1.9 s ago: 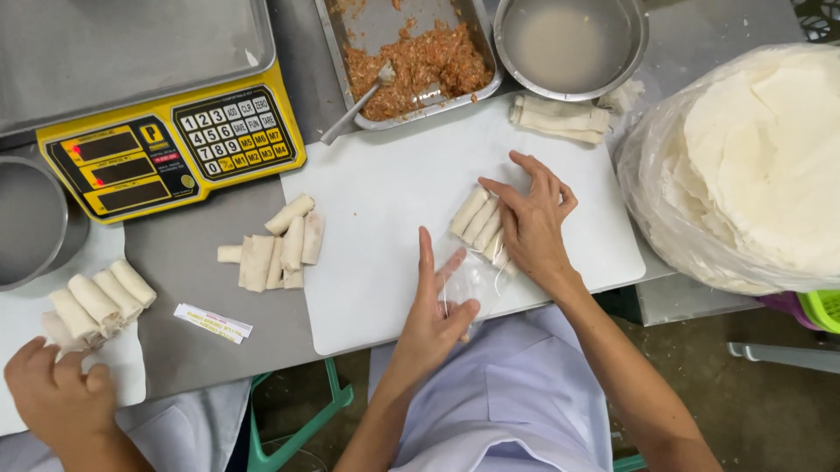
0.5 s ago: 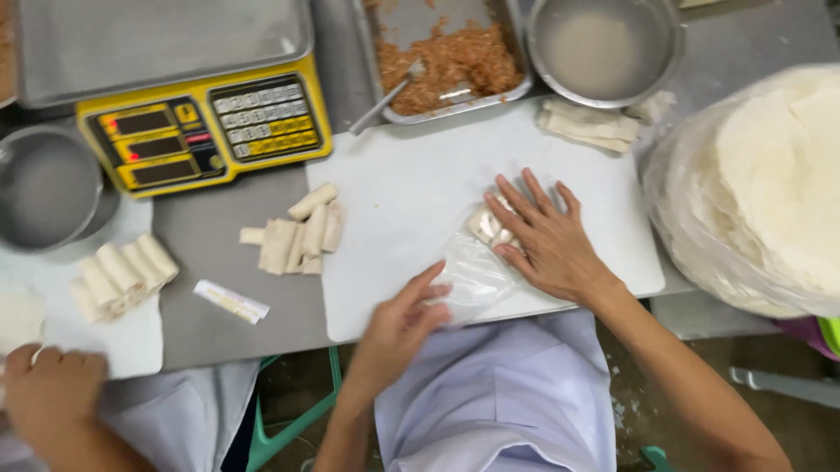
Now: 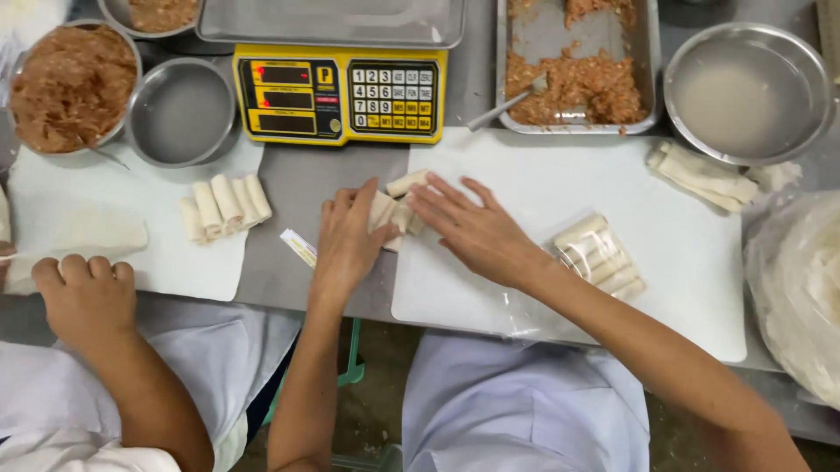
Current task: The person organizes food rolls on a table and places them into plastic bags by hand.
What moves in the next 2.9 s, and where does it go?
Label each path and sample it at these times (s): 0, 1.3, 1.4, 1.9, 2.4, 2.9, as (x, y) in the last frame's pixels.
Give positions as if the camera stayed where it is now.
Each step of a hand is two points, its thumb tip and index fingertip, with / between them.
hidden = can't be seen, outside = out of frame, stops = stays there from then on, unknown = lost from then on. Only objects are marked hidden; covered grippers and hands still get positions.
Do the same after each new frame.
spring roll: hidden hidden hidden (462, 204) (506, 225) (558, 289)
spring roll: (382, 210) (318, 206) (344, 207) (381, 205) (356, 210) (319, 197)
left hand: (393, 235)/(375, 185) (356, 206)/(337, 187) (372, 213)/(356, 192) (387, 217)/(383, 191) (349, 195)/(354, 172) (333, 199)/(321, 168)
right hand: (448, 237)/(411, 202) (392, 246)/(388, 246) (395, 245)/(393, 246) (433, 209)/(426, 196) (519, 203)/(496, 181) (549, 277)/(537, 251)

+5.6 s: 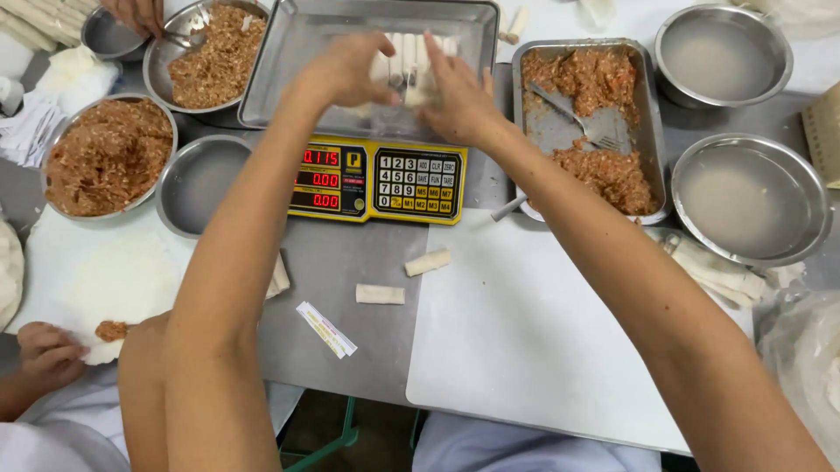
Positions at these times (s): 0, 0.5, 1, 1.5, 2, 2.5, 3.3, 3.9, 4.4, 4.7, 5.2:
spring roll: hidden (445, 79) (444, 82) (442, 86) (457, 66) (455, 88) (452, 301) (466, 306) stops
spring roll: (428, 262) (428, 262) (428, 262) (428, 262) (428, 262) (428, 262) (430, 250) (422, 129) (422, 129) (413, 125) (418, 122)
spring roll: hidden (436, 96) (425, 92) (434, 102) (434, 102) (434, 102) (434, 102) (434, 102) (434, 102) (420, 106) (422, 106)
spring roll: hidden (374, 98) (374, 98) (374, 98) (374, 98) (374, 98) (374, 98) (374, 98) (374, 98) (391, 87) (358, 74)

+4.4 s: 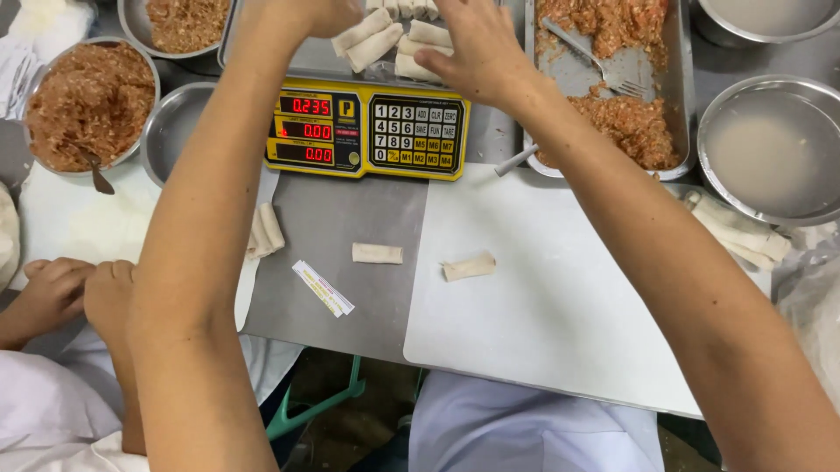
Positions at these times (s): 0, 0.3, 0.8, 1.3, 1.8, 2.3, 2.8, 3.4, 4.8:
clear plastic bag of rolls: (412, 9) (412, 9) (412, 9) (412, 9) (412, 9) (412, 9) (594, 229) (700, 308) (700, 308)
spring roll: (415, 68) (412, 67) (417, 63) (417, 68) (411, 14) (323, 124) (451, 306) (574, 320) (617, 308)
spring roll: (428, 35) (419, 43) (420, 43) (422, 46) outside (332, 122) (456, 307) (580, 322) (675, 311)
spring roll: (369, 39) (390, 24) (349, 4) (346, 66) (335, 99) (321, 164) (439, 310) (548, 312) (552, 265)
left hand: (358, 13)/(347, 5) (387, 64)/(394, 2) outside (344, 16)/outside (323, 59)/(316, 36) (281, 127)/(306, 96) (426, 291)/(440, 248) (563, 311)/(552, 266) (545, 269)/(551, 243)
right hand: (416, 57)/outside (409, 76)/(430, 31) (417, 76)/(426, 44) (417, 50)/(433, 37) (403, 35)/outside (399, 117)/(410, 36) outside/(797, 48) outside/(558, 455) (676, 307)/(641, 276)

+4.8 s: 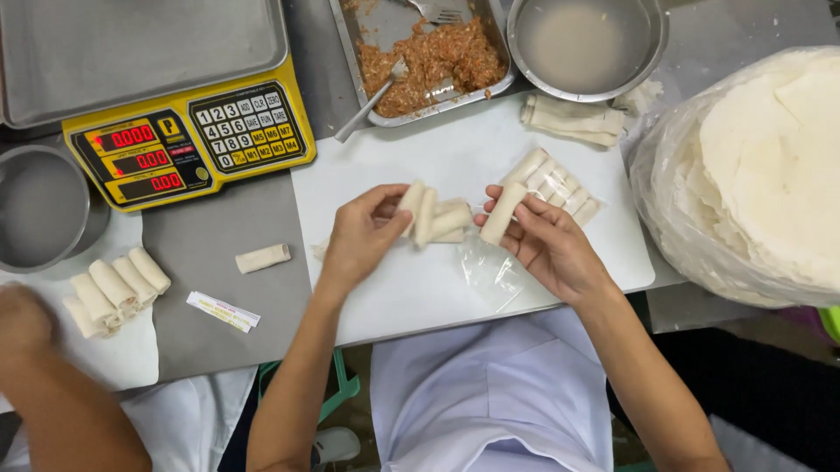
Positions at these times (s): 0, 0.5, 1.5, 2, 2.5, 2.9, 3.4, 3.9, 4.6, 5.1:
spring roll: (503, 212) (539, 253) (520, 252) (516, 255) (527, 258) (573, 265) (596, 291) (583, 296) (596, 294) (588, 276)
spring roll: (412, 210) (413, 253) (385, 183) (483, 239) (511, 242) (568, 254) (586, 284) (569, 286) (581, 283) (584, 262)
spring roll: hidden (456, 248) (456, 248) (456, 248) (456, 248) (456, 248) (467, 239) (553, 272) (567, 264) (585, 250)
left hand: (409, 215)/(408, 189) (410, 258)/(410, 230) (385, 188)/(379, 166) (477, 255)/(479, 221) (514, 257)/(513, 222) (554, 287)/(560, 247) (452, 255)/(468, 235) (544, 277)/(558, 240) (558, 279)/(573, 241) (584, 297)/(574, 237)
right hand: (518, 208)/(489, 190) (552, 249)/(528, 223) (536, 251)/(512, 226) (529, 255)/(516, 228) (534, 258)/(530, 237) (609, 248)/(560, 232) (628, 255)/(593, 254) (576, 279)/(563, 243) (591, 273)/(575, 229) (665, 266)/(591, 228)

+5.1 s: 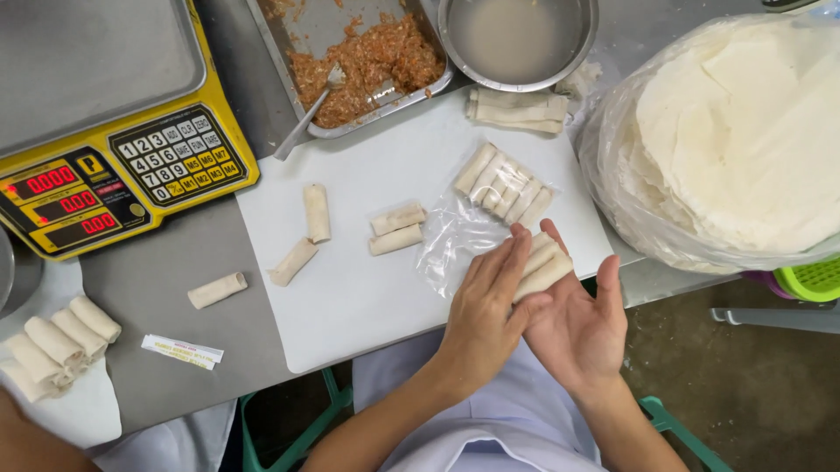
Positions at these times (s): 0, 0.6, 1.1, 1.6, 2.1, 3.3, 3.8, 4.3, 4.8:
clear plastic bag of rolls: (493, 199) (477, 208) (499, 203) (490, 207) (493, 208) (501, 211) (514, 207) stops
spring roll: (543, 271) (339, 284) (322, 284) (326, 288) (378, 318) (481, 292) (531, 254) (543, 247) (543, 246)
spring roll: (538, 258) (341, 270) (322, 269) (327, 273) (381, 306) (472, 288) (521, 249) (530, 245) (529, 244)
spring roll: (535, 246) (344, 257) (324, 257) (330, 261) (386, 293) (463, 283) (505, 241) (515, 232) (513, 230)
left hand: (543, 292)/(526, 233) (340, 312)/(311, 253) (326, 309)/(304, 260) (334, 314)/(313, 267) (390, 344)/(358, 288) (485, 296)/(478, 273) (528, 277)/(516, 232) (530, 274)/(516, 231) (525, 265)/(523, 232)
right hand: (614, 254)/(540, 223) (475, 205)/(469, 164) (466, 298)/(433, 268) (432, 290)/(436, 299) (470, 282)/(449, 278) (501, 306)/(501, 314) (511, 305)/(516, 307) (511, 311)/(513, 312) (516, 302)/(518, 296)

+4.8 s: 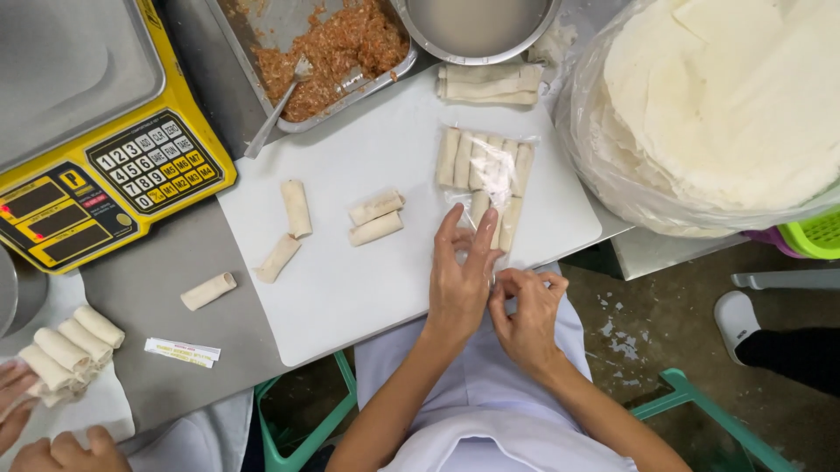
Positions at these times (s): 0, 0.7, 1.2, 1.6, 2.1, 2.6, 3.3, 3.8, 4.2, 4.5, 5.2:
spring roll: (375, 229) (375, 229) (375, 229) (375, 229) (375, 229) (375, 229) (384, 223) (422, 229) (486, 231) (499, 221) (497, 186)
spring roll: (479, 210) (467, 225) stops
spring roll: (295, 208) (291, 201) (311, 207) (368, 217) (448, 229) (462, 224) (554, 225) (520, 247) (507, 251) (511, 240) (496, 186)
spring roll: (375, 207) (375, 207) (366, 208) (401, 212) (485, 244) (475, 235) (564, 234) (533, 254) (521, 258) (520, 249) (502, 191)
left hand: (499, 245)/(490, 212) (306, 218)/(279, 203) (304, 226)/(296, 201) (357, 233)/(345, 200) (442, 245)/(428, 205) (474, 255)/(441, 202) (359, 245)/(368, 220) (412, 244)/(418, 213) (479, 245)/(474, 213) (486, 254)/(492, 209) (508, 207)/(516, 119)
right hand: (496, 283)/(497, 277) (444, 285)/(441, 276) (392, 208)/(376, 195) (400, 207)/(393, 189) (510, 215)/(485, 223) (493, 214)/(486, 214) (593, 189)/(551, 192) (516, 239)/(500, 211) (496, 245)/(486, 199) (500, 229)/(493, 191) (639, 199)/(590, 161)

